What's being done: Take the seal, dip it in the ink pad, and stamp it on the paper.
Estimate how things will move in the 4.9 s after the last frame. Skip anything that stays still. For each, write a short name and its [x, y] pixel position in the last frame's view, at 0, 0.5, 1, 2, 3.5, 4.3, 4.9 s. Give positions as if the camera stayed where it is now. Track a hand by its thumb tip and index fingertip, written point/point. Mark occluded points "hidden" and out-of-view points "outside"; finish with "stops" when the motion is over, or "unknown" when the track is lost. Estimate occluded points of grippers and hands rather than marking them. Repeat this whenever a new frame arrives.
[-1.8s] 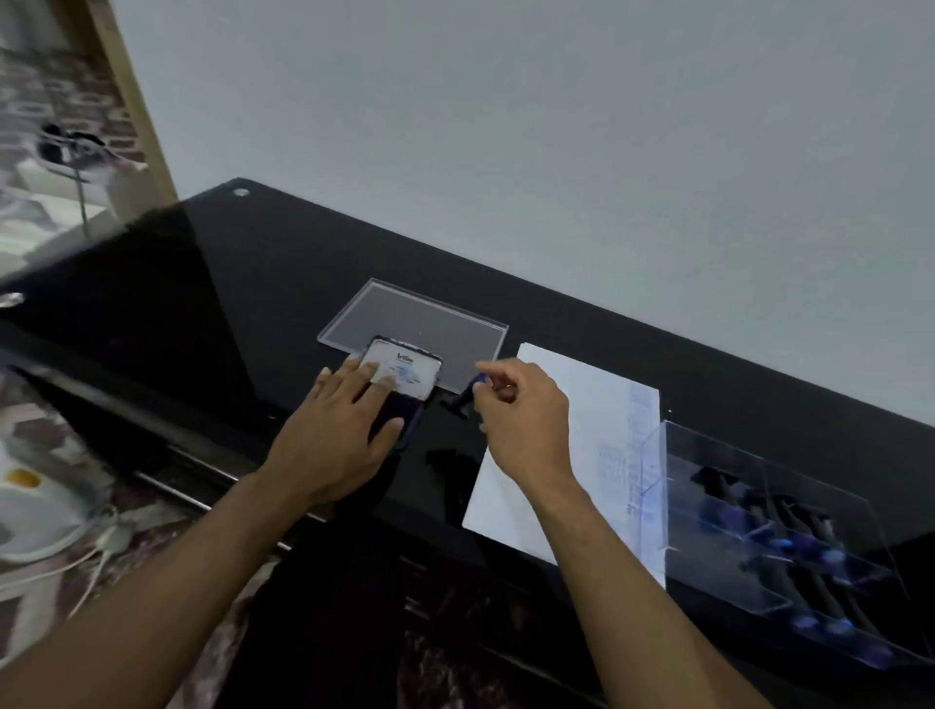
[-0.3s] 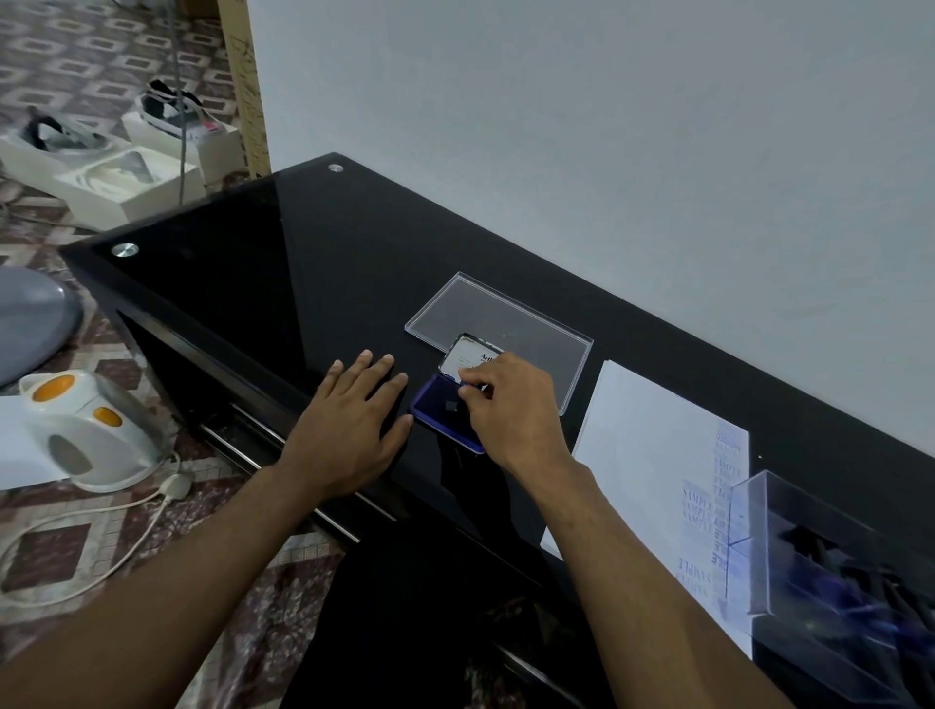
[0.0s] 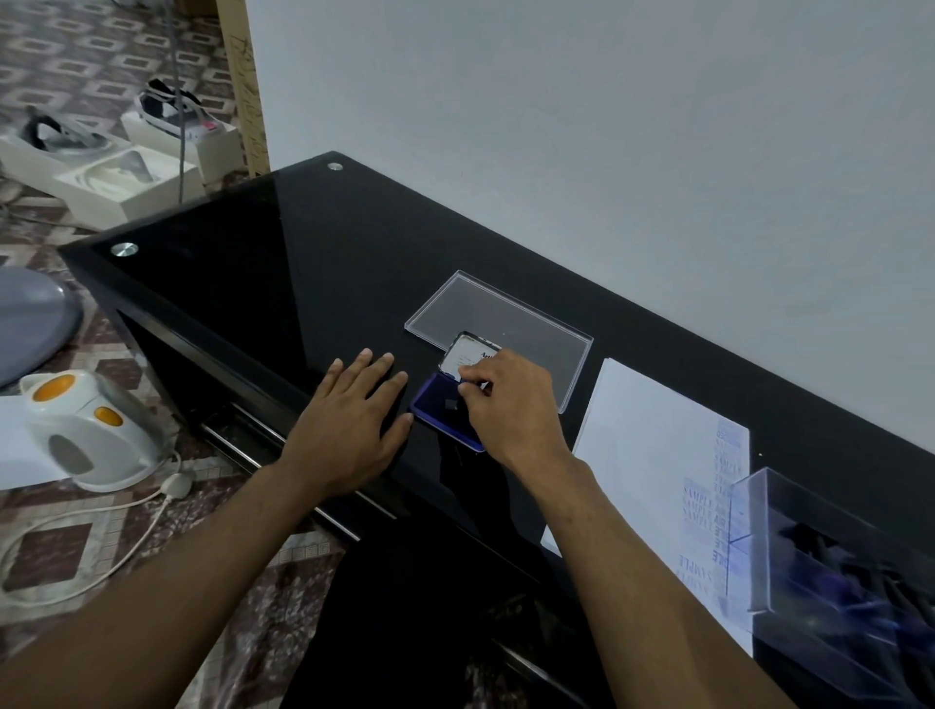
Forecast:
black rubber stamp with dark blue knob: [472, 395] [473, 395] [474, 395] [731, 481] [721, 471] stops
left hand: [410, 413]/[402, 372] [411, 412]/[402, 372] [410, 412]/[401, 374] [631, 475]/[627, 428] [673, 476]/[663, 441] stops
right hand: [468, 377]/[460, 368] [468, 379]/[460, 370] [468, 378]/[462, 368] [742, 474]/[737, 453] [731, 461]/[728, 446] stops

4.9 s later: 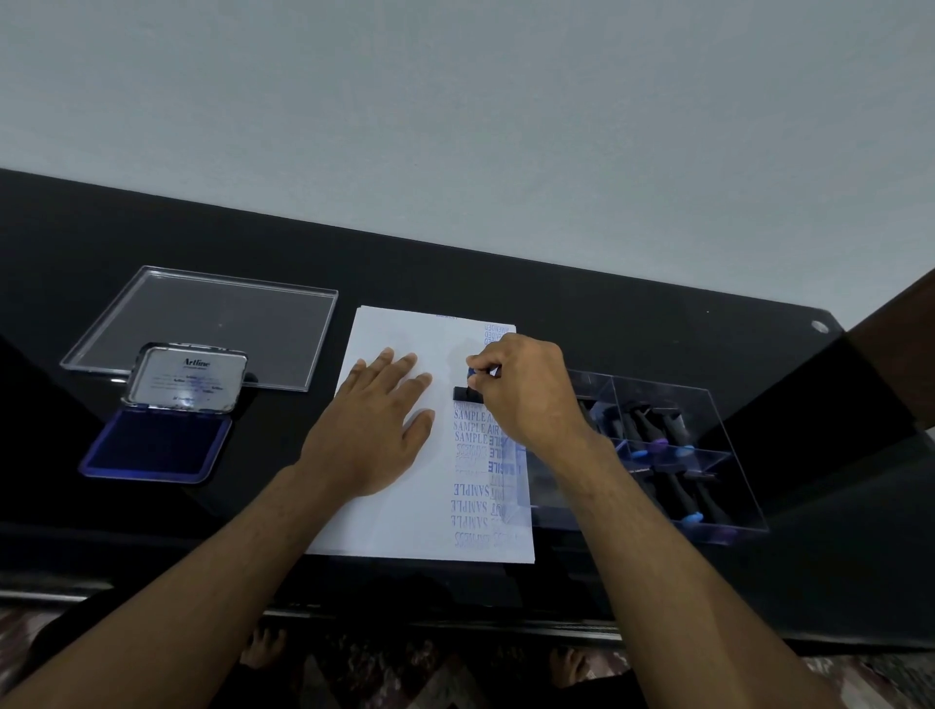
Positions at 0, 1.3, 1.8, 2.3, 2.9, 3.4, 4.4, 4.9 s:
black rubber stamp with dark blue knob: [473, 384] [513, 362] [516, 363] [518, 363] [420, 368] [211, 405] [135, 427] [139, 427]
left hand: [428, 408]/[426, 372] [427, 410]/[425, 372] [426, 410]/[426, 373] [427, 411]/[425, 373] [353, 411]/[348, 362] [126, 464]/[128, 415] [72, 479]/[75, 429] [70, 478]/[75, 429]
right hand: [479, 373]/[474, 361] [538, 346]/[537, 333] [543, 350]/[542, 339] [547, 350]/[545, 338] [442, 352]/[440, 335] [209, 404]/[202, 381] [112, 415]/[114, 393] [113, 412]/[114, 391]

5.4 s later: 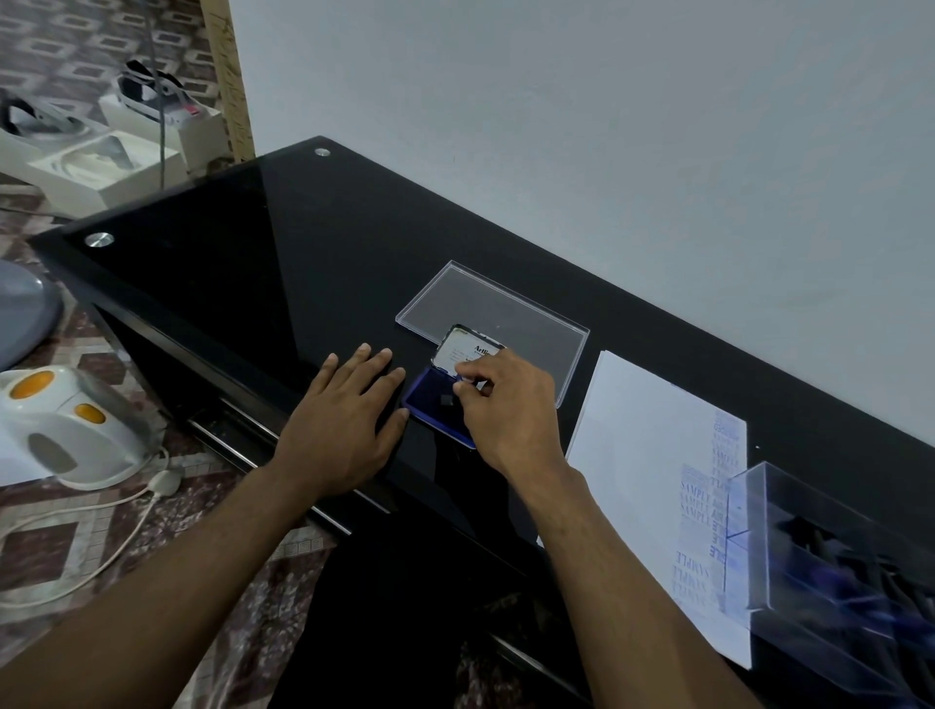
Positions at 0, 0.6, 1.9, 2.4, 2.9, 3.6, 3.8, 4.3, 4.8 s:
black rubber stamp with dark blue knob: [469, 393] [469, 392] [722, 468] [753, 461] [728, 456] [721, 456] stops
left hand: [405, 407]/[397, 370] [404, 408]/[397, 370] [651, 460]/[643, 409] [687, 465]/[673, 418] [668, 456]/[658, 416] stops
right hand: [461, 377]/[459, 360] [462, 374]/[460, 358] [742, 459]/[740, 434] [770, 454]/[771, 435] [743, 448]/[743, 429] [733, 444]/[732, 430] stops

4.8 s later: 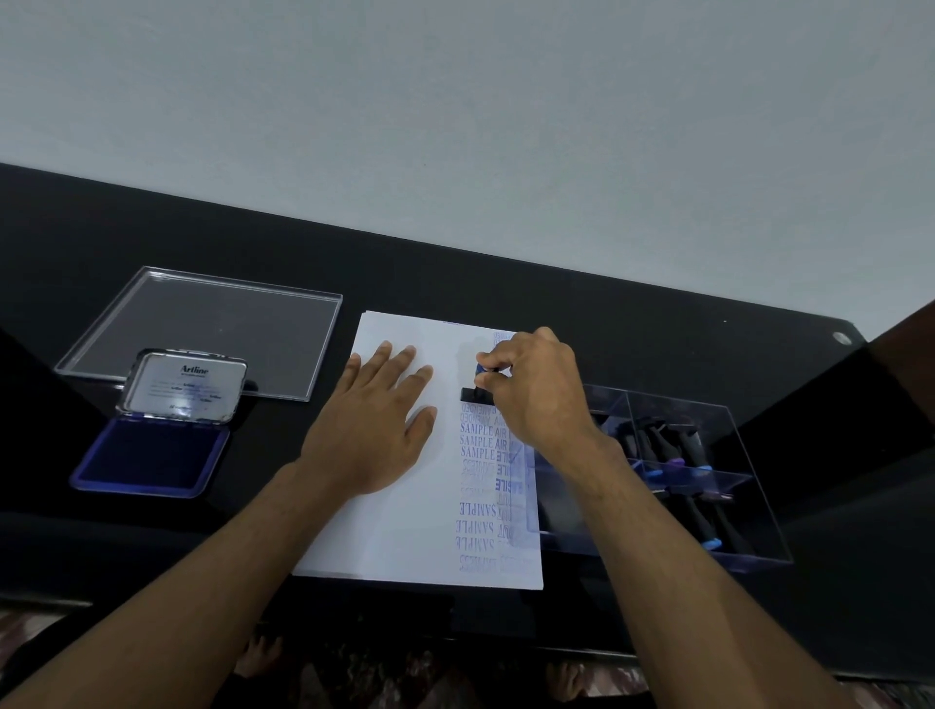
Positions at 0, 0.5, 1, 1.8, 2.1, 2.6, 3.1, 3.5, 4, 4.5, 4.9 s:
black rubber stamp with dark blue knob: [479, 386] [480, 386] [479, 386] [478, 388] [481, 379] [526, 379] [579, 392] [586, 418] [569, 426] [556, 428] [567, 442]
left hand: [433, 405]/[426, 366] [432, 406]/[427, 365] [431, 405]/[426, 366] [431, 406]/[425, 366] [431, 405]/[426, 365] [432, 406]/[427, 365] [470, 421]/[465, 375] [516, 443]/[508, 396] [514, 450]/[501, 408] [513, 451]/[500, 411] [533, 437]/[529, 392]
right hand: [487, 366]/[484, 353] [484, 368]/[483, 356] [486, 371]/[481, 361] [487, 368]/[483, 360] [490, 366]/[488, 358] [549, 362]/[549, 350] [605, 375]/[608, 353] [591, 416]/[585, 399] [582, 435]/[568, 426] [574, 428]/[558, 435] [639, 442]/[633, 432]

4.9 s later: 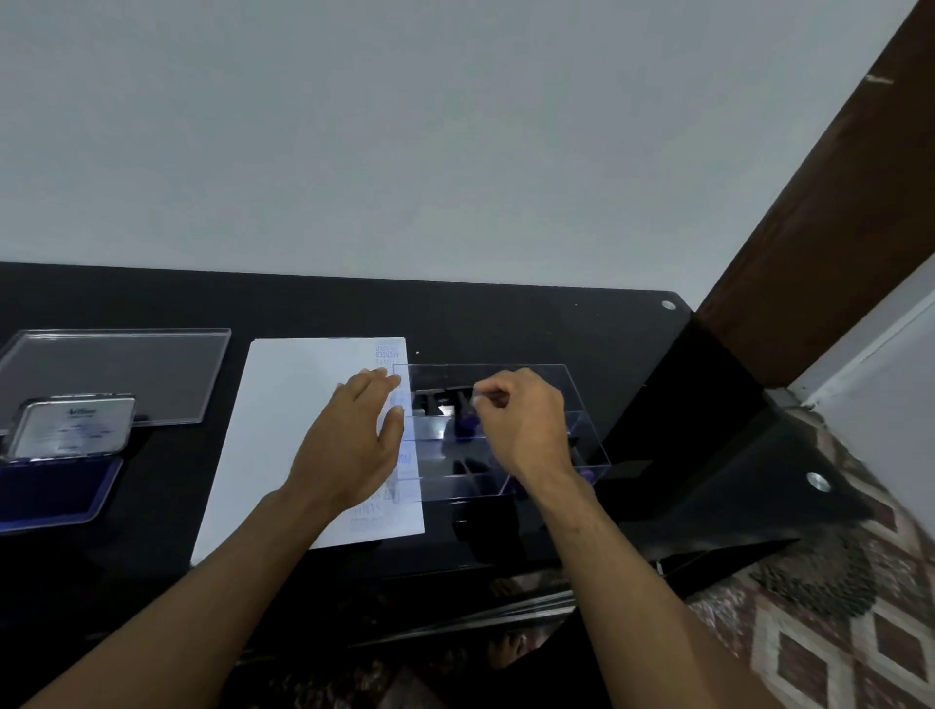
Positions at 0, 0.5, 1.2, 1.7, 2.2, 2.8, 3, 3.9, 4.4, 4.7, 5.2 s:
black rubber stamp with bright blue knob: hidden [525, 469] [521, 471] [537, 442] [399, 423] [68, 463] [8, 477] outside outside stops
left hand: [400, 409]/[395, 376] [485, 449]/[478, 414] [481, 450]/[473, 417] [479, 450]/[474, 415] [342, 441]/[340, 398] [21, 521]/[19, 473] outside outside stops
right hand: [482, 395]/[477, 389] [532, 451]/[522, 458] [521, 455]/[519, 469] [532, 435]/[526, 419] [407, 417]/[399, 396] [63, 455]/[48, 436] [4, 464]/outside outside outside stops

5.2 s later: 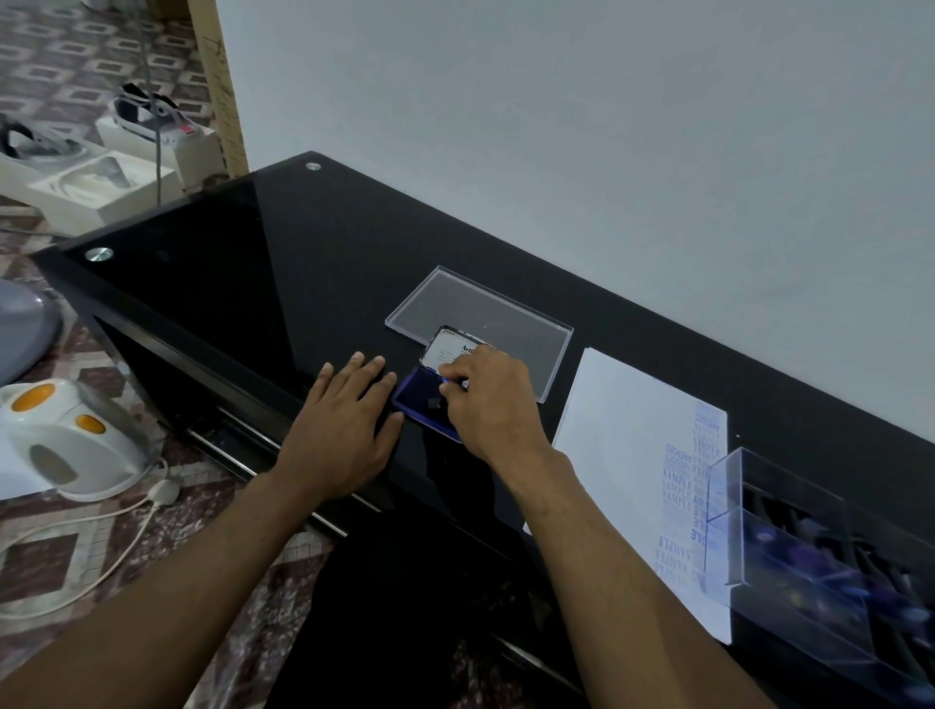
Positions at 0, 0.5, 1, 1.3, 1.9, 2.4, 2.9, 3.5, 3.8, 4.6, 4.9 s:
black rubber stamp with bright blue knob: [453, 389] [463, 385] [610, 420] [694, 444] [719, 437] [702, 433] [699, 433] stops
left hand: [399, 412]/[389, 375] [409, 401]/[396, 358] [540, 426]/[531, 379] [616, 445]/[607, 401] [662, 442]/[649, 404] [652, 436]/[640, 402] stops
right hand: [445, 379]/[440, 368] [458, 378]/[459, 353] [620, 416]/[612, 392] [710, 439]/[704, 415] [735, 430]/[730, 421] [716, 422]/[713, 421] [711, 422]/[709, 425] [711, 426]/[706, 428] [708, 428]/[703, 426] [702, 424]/[702, 411] [705, 424]/[701, 413]

